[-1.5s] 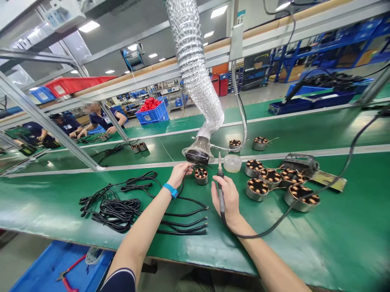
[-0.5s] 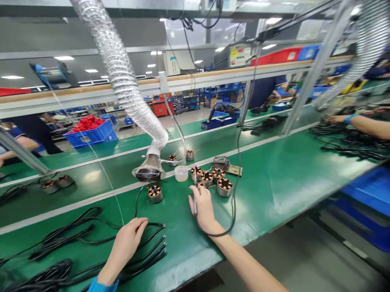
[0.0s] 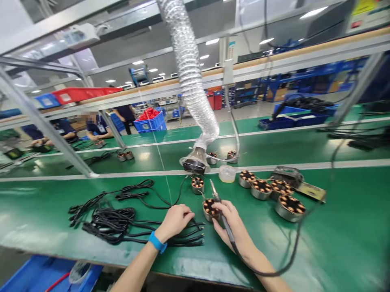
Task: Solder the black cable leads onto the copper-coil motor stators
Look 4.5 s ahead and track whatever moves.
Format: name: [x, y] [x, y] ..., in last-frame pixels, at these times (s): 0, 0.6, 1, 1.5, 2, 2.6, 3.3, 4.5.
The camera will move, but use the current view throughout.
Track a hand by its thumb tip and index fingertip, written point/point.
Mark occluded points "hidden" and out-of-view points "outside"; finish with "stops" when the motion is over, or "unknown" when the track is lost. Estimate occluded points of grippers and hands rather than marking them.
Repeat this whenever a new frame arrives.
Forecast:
soldering iron: [224, 221] [214, 214] [213, 213] [213, 214] [214, 214] [213, 211] [216, 210] [221, 213]
copper-coil motor stator: [211, 209] [205, 206] [204, 205] [203, 205] [203, 206] [202, 205] [202, 209] [202, 209]
copper-coil motor stator: [232, 157] [232, 157] [232, 157] [232, 157] [232, 157] hidden hidden [186, 158]
left hand: [194, 213]/[192, 220] [194, 202]/[193, 204] [193, 198]/[193, 197] [195, 198]/[193, 205] [197, 196]/[196, 203] [191, 189]/[191, 196] [168, 168]/[173, 172] [182, 166]/[185, 160]
right hand: [216, 217]/[212, 206] [203, 210]/[205, 197] [202, 209]/[205, 197] [201, 209]/[204, 198] [201, 210]/[203, 198] [199, 207]/[204, 195] [204, 205]/[208, 195] [218, 207]/[215, 197]

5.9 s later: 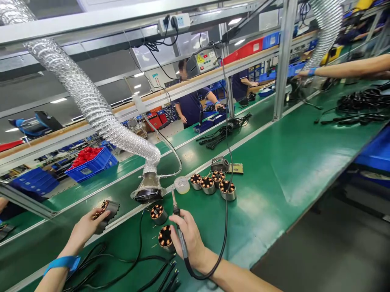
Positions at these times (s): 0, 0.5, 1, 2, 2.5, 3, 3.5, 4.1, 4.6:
soldering iron: [181, 235] [213, 226] [219, 221] [167, 233] [155, 229] [156, 228] [156, 230] [151, 233] [153, 233]
copper-coil motor stator: hidden [165, 213] [178, 204] [183, 203] stops
copper-coil motor stator: hidden [177, 203] [198, 198] stops
thin solder wire: hidden hidden [81, 159] [96, 191] [98, 188] [100, 185] [98, 190] [95, 190] [94, 186]
right hand: [177, 226]/[171, 217] [194, 212]/[198, 201] [201, 212]/[203, 200] [157, 233]/[152, 224] [145, 227]/[141, 221] [145, 229]/[143, 219] [144, 232]/[144, 223] [144, 232]/[138, 226] [146, 232]/[141, 226]

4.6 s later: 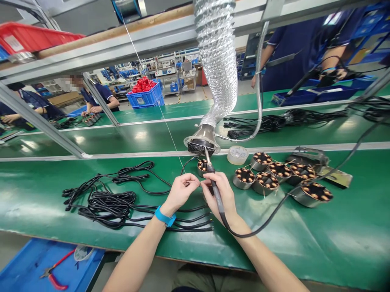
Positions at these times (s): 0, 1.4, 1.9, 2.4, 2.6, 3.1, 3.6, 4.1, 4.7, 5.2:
soldering iron: [216, 190] [254, 199] [253, 200] [220, 191] [214, 190] [213, 192] [220, 189] [238, 193] [246, 208] [253, 207]
right hand: [206, 183]/[205, 176] [233, 183]/[222, 187] [232, 183]/[221, 187] [210, 179]/[204, 171] [206, 180]/[199, 172] [206, 184]/[199, 175] [208, 182]/[206, 172] [223, 181]/[218, 178] [226, 190]/[217, 199] [233, 190]/[221, 196]

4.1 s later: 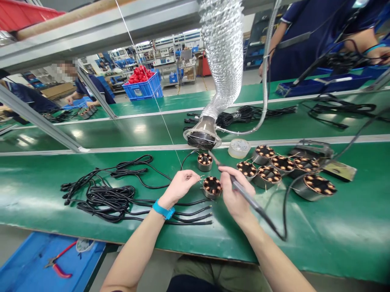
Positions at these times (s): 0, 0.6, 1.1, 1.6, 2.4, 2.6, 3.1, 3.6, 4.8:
soldering iron: [239, 188] [249, 204] [255, 202] [245, 199] [217, 189] [216, 192] [218, 198] [223, 189] [247, 211]
right hand: [225, 175]/[219, 172] [227, 185]/[218, 193] [234, 184]/[222, 190] [227, 181]/[217, 182] [207, 179]/[202, 171] [206, 181]/[200, 173] [207, 188]/[204, 180] [209, 182]/[211, 174] [229, 195]/[220, 198]

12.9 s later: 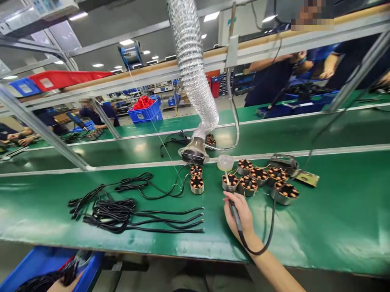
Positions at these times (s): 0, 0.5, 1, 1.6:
thin solder wire: [158, 136] [158, 136] [158, 136] [166, 139]

